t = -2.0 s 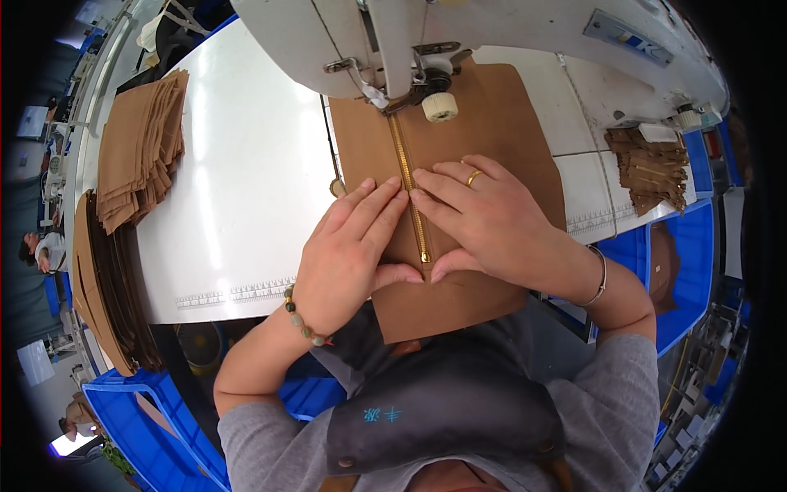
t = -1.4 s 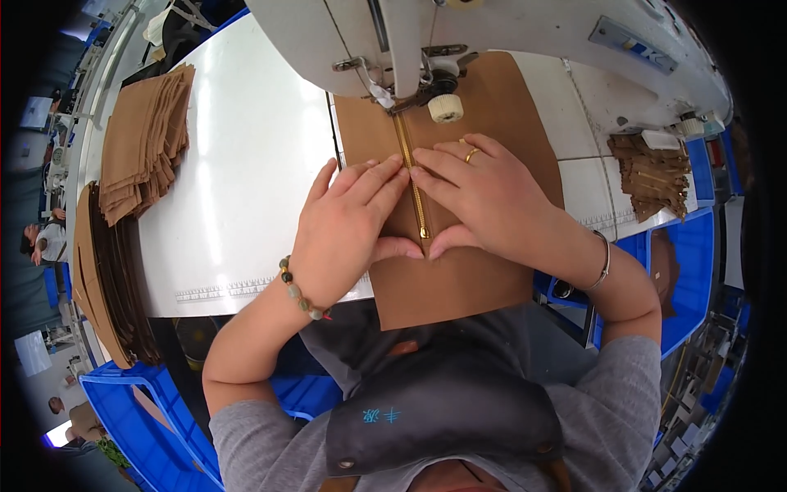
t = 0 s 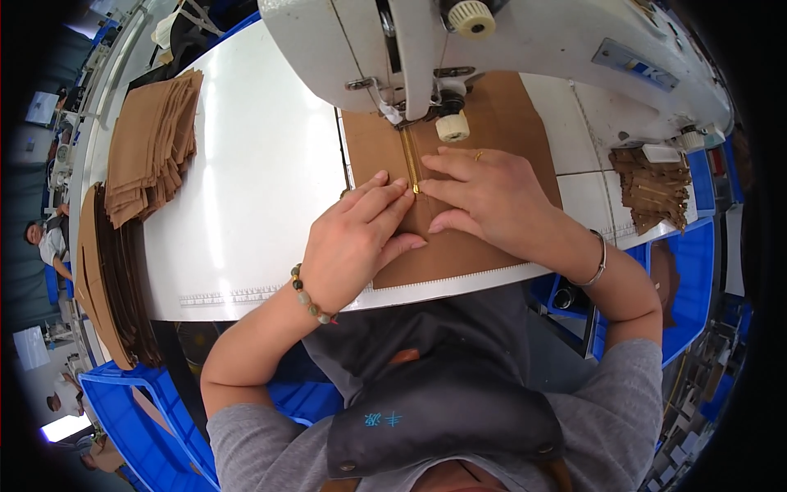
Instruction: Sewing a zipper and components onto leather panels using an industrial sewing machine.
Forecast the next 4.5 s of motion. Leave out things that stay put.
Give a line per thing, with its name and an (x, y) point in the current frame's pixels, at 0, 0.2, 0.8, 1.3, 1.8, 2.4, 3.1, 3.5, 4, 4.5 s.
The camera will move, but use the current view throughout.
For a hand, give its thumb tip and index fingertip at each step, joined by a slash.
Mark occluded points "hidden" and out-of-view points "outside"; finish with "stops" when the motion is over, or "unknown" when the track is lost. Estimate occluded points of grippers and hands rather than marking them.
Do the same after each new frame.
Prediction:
brown leather panel with gold zipper: (443, 157) (443, 157) (440, 131) (436, 127) (423, 119) (416, 96) stops
left hand: (413, 243)/(408, 194) (414, 241)/(407, 191) (410, 187)/(396, 142) (413, 184)/(399, 138) (426, 184)/(410, 141) (446, 176)/(418, 143) stops
right hand: (438, 229)/(432, 188) (438, 227)/(431, 188) (428, 184)/(422, 142) (430, 181)/(415, 135) (451, 153)/(441, 118) (462, 146)/(442, 121) (460, 156)/(436, 130) (460, 154)/(434, 130) (461, 154)/(433, 132) (461, 160)/(433, 135)

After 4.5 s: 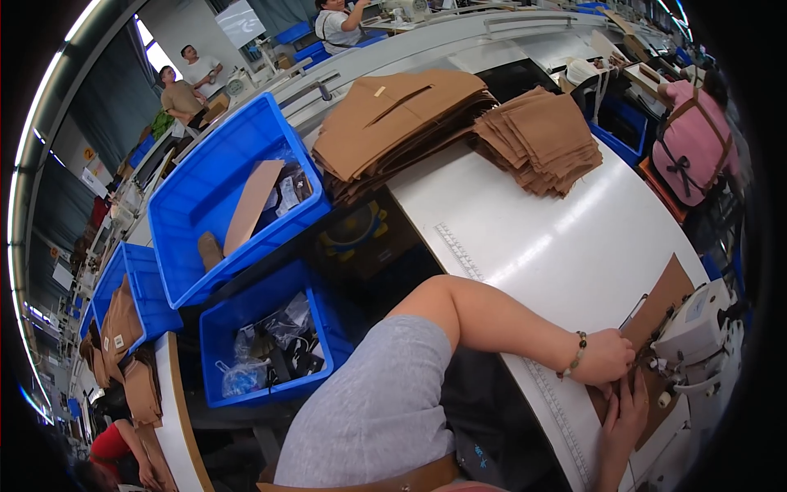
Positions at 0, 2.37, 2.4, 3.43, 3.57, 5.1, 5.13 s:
brown leather panel with gold zipper: (643, 351) (655, 348) (656, 347) (650, 345) hidden (629, 384) (629, 384)
bundle of small tan pieces: (209, 251) (227, 263) (228, 262) (271, 77) (275, 89) hidden hidden
left hand: (599, 396)/(613, 368) (227, 264)/(208, 242) (228, 265)/(211, 246) (243, 85)/(245, 95) (250, 95)/(249, 101) (588, 386)/(618, 366) (587, 387)/(619, 366)
right hand: (616, 400)/(625, 374) (634, 391)/(643, 368) (634, 391)/(643, 369) (624, 406)/(632, 383) unknown

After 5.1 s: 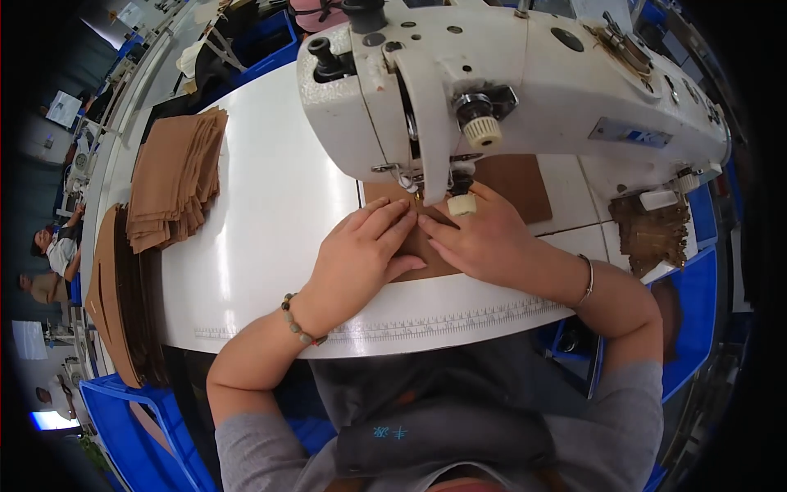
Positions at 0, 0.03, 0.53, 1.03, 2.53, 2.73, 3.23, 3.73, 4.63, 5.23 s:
brown leather panel with gold zipper: (449, 203) (450, 203) (451, 204) (448, 199) (448, 202) (447, 187) (445, 155) (475, 211) (471, 240) (469, 239)
left hand: (415, 262)/(413, 215) (415, 263)/(412, 214) (417, 267)/(412, 209) (422, 258)/(416, 198) (421, 252)/(411, 201) (428, 248)/(417, 199) (446, 234)/(433, 195) (445, 246)/(417, 199) (420, 268)/(402, 212) (423, 268)/(409, 210)
right hand: (438, 242)/(430, 220) (437, 241)/(430, 220) (439, 236)/(432, 219) (441, 229)/(434, 210) (446, 223)/(438, 211) (453, 219)/(435, 200) (521, 165)/(519, 142) (497, 214)/(485, 169) (445, 253)/(447, 206) (436, 256)/(443, 213)

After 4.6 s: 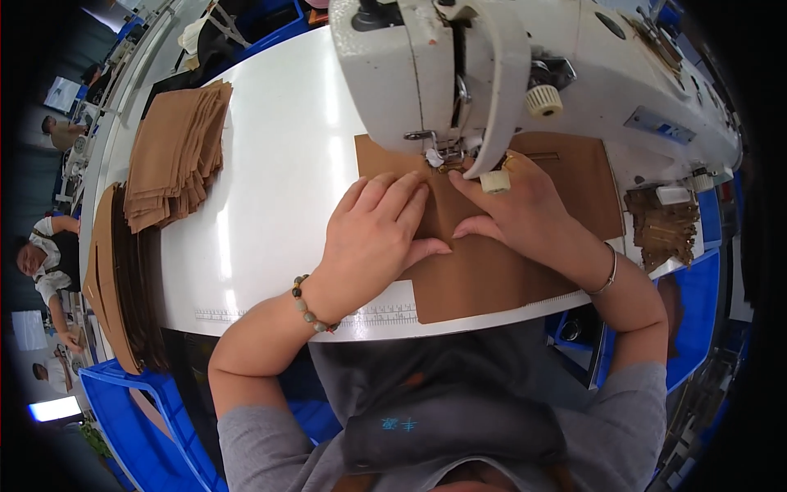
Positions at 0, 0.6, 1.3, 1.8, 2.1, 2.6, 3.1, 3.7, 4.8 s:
brown leather panel with gold zipper: (489, 221) (487, 220) (486, 219) (486, 220) (486, 220) (486, 219) (486, 219) (485, 213) (498, 196)
left hand: (435, 248)/(418, 189) (438, 248)/(426, 187) (440, 254)/(426, 179) (441, 253)/(414, 183) (438, 254)/(421, 187) (442, 259)/(422, 187) (443, 257)/(423, 186) (442, 249)/(423, 176) (440, 244)/(422, 172)
right hand: (461, 234)/(465, 185) (451, 237)/(460, 192) (448, 230)/(463, 190) (449, 231)/(463, 194) (450, 231)/(468, 198) (451, 229)/(470, 196) (450, 232)/(476, 199) (452, 225)/(474, 191) (495, 137)/(494, 122)

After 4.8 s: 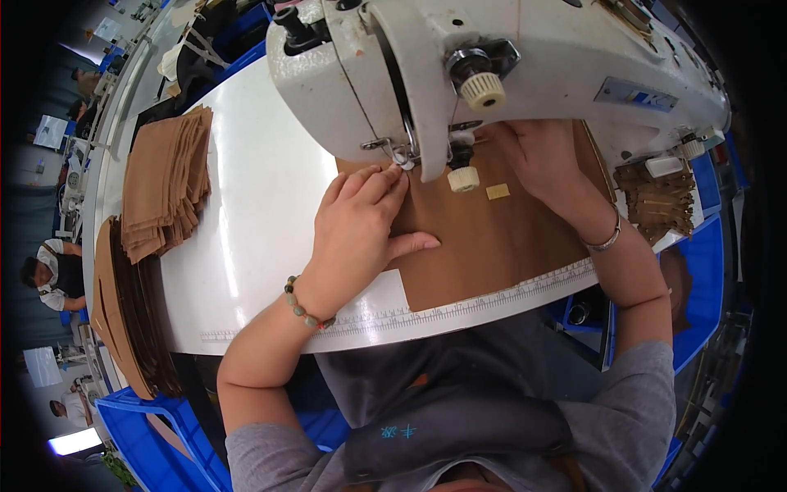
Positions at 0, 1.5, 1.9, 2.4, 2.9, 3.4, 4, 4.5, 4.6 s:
brown leather panel with gold zipper: (480, 191) (490, 177) (490, 181) (481, 188) (476, 283) stops
red thread snips: hidden hidden hidden hidden hidden (526, 227) (442, 187) (573, 151) (575, 152)
left hand: (429, 245)/(402, 175) (406, 226)/(406, 185) (420, 259)/(425, 196) (402, 248)/(422, 211) (408, 358)/(422, 319) (402, 325)/(418, 310) (410, 332)/(421, 318) stops
right hand: (469, 131)/(467, 116) (321, 264)/(341, 185) (391, 318)/(384, 271) (563, 245)/(563, 228) (562, 352)/(563, 356) (529, 244)/(538, 221) (448, 188)/(460, 175) (573, 160)/(575, 140) (565, 175)/(571, 155)

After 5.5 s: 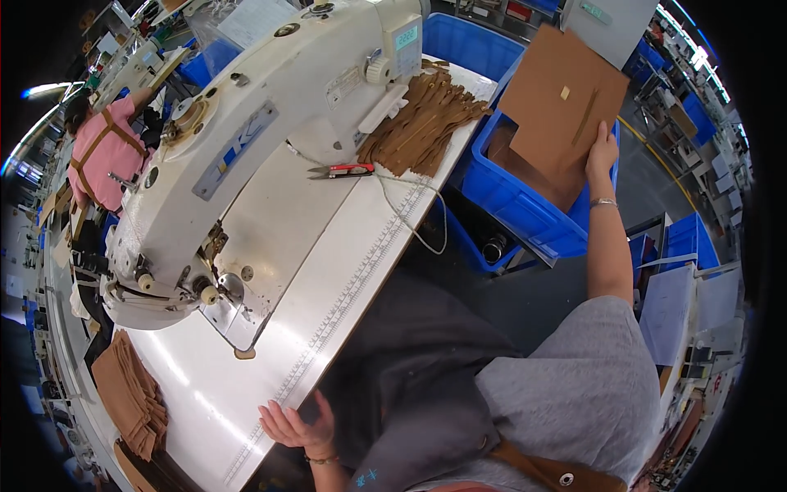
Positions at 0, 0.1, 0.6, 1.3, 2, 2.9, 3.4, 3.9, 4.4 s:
brown leather panel with gold zipper: (566, 108) (552, 135) (494, 164) stops
brown zipper strip: hidden hidden hidden hidden hidden hidden (426, 109) (349, 262) (289, 341)
left hand: (310, 393)/(283, 405) (309, 393)/(282, 405) (308, 395)/(285, 399) (311, 393)/(295, 395) (308, 393)/(296, 390) (308, 394)/(295, 390) (308, 393)/(294, 389) (235, 353)/(214, 333) (231, 329)/(216, 312)
right hand: (598, 122)/(595, 128) (579, 140)/(590, 150) (444, 111)/(437, 101) (449, 81)/(438, 69) (456, 103)/(432, 91) (432, 93)/(421, 89) (431, 110)/(415, 105) (363, 261)/(335, 261) (294, 322)/(290, 321)

